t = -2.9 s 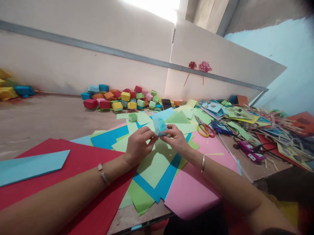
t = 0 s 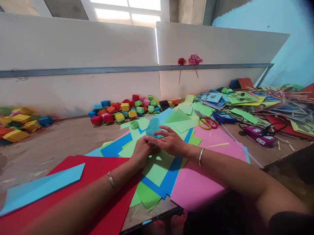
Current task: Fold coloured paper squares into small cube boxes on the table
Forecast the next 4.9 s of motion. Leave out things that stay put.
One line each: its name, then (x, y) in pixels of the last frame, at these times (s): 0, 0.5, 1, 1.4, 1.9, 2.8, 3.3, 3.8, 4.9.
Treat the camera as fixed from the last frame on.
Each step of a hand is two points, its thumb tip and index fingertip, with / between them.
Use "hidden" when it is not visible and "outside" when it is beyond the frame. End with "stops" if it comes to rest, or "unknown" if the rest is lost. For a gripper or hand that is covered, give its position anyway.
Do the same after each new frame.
light blue folded paper box: (153, 127) (148, 129) (147, 131) (146, 132) (148, 131) (154, 136) (156, 138) (156, 141) (163, 132)
right hand: (157, 140)/(145, 139) (156, 142)/(144, 142) (155, 148)/(155, 123) (155, 150)/(152, 135) (155, 146)/(156, 137) (163, 139)/(160, 140) (161, 140)/(160, 137) (162, 140)/(160, 140) (163, 134)/(165, 134)

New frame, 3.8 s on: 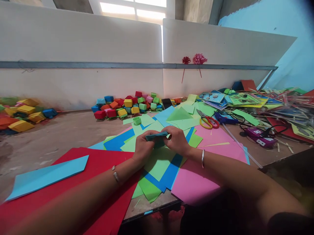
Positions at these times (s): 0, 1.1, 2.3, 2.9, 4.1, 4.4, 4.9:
light blue folded paper box: (158, 138) (165, 129) (167, 130) (167, 130) stops
right hand: (164, 137)/(162, 137) (166, 131)/(167, 131) (166, 133)/(166, 133) (162, 131)/(164, 132) (164, 134)/(166, 135) (165, 136)/(164, 135) (163, 136)/(163, 134)

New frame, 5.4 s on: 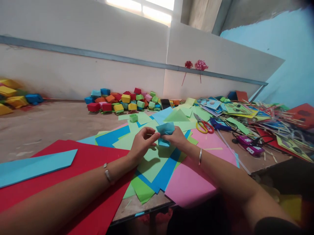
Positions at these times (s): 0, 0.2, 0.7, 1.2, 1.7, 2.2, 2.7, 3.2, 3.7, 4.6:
light blue folded paper box: (165, 133) (163, 133) (163, 133) (166, 134) (166, 134) (164, 136) (166, 134) (166, 134) (166, 138) (161, 139)
left hand: (162, 135)/(155, 133) (159, 137)/(156, 134) (161, 137)/(157, 135) (165, 139)/(162, 137) (164, 137)/(155, 137) (163, 138)/(159, 134) (162, 136)/(158, 137) (162, 137)/(160, 137) (163, 135)/(166, 137) (160, 140)/(157, 138)

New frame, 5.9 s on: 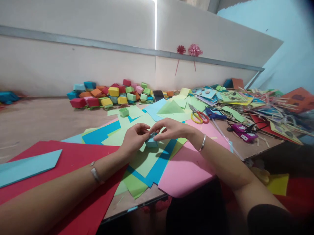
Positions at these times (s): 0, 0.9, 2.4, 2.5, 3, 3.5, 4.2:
light blue folded paper box: (153, 140) (154, 141) (158, 135) (159, 134) (149, 127) (100, 82) (103, 105)
left hand: (155, 133)/(150, 129) (157, 127)/(159, 133) (163, 146)/(158, 122) (163, 144)/(157, 122) (149, 131)/(150, 118) (100, 88)/(94, 73) (107, 108)/(100, 96)
right hand: (154, 138)/(151, 136) (154, 135)/(154, 138) (162, 130)/(161, 132) (162, 130)/(162, 133) (154, 121)/(155, 127) (158, 130)/(155, 131) (154, 132)/(152, 136)

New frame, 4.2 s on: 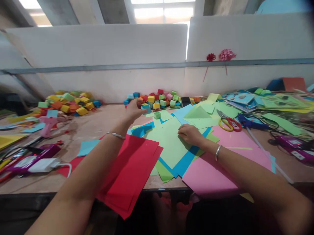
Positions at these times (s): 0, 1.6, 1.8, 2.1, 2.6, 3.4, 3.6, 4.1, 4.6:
light blue folded paper box: (146, 109) (168, 121) stops
long light blue paper strip: (88, 147) (139, 137) (163, 136) (178, 135) (181, 135) (181, 135) (181, 135) (181, 135) (178, 136)
red and yellow scissors: (229, 122) (229, 122) (229, 122) (229, 122) (229, 122) (218, 122) (217, 121) (218, 122) (228, 120)
left hand: (147, 111)/(144, 102) (148, 132)/(146, 125) (169, 134)/(170, 129) (180, 134)/(182, 127) (180, 133)/(180, 132) (180, 133)/(181, 132) (180, 133)/(181, 132) (179, 137)/(180, 130) (178, 136)/(179, 131)
right hand: (180, 133)/(178, 137) (179, 135)/(176, 137) (180, 133)/(177, 135) (195, 119)/(192, 121) (225, 121)/(229, 119) (227, 119)/(227, 117) (223, 121)/(223, 120) (223, 122)/(227, 118) (203, 126)/(197, 125)

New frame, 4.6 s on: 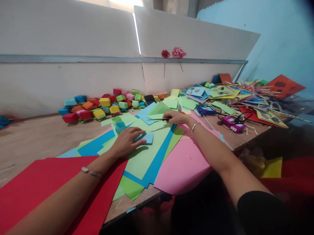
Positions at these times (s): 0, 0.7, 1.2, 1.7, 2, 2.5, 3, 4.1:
long light blue paper strip: (144, 139) (140, 133) (140, 133) (141, 132) (141, 131) (142, 130) (143, 131) (143, 132)
slim silver paper cutter: (159, 119) (158, 131) (154, 133) (153, 135) stops
left hand: (146, 139)/(146, 133) (140, 134)/(140, 132) (139, 134)/(139, 132) (139, 134)/(141, 129) (141, 135)/(144, 130) (140, 135)/(144, 130) (142, 136)/(146, 134) (147, 139)/(149, 130)
right hand: (169, 122)/(163, 122) (164, 129)/(162, 129) (162, 131)/(161, 132) (160, 136)/(157, 134) (160, 136)/(158, 133) (161, 135)/(155, 133) (155, 137)/(154, 135) (152, 135)/(154, 135)

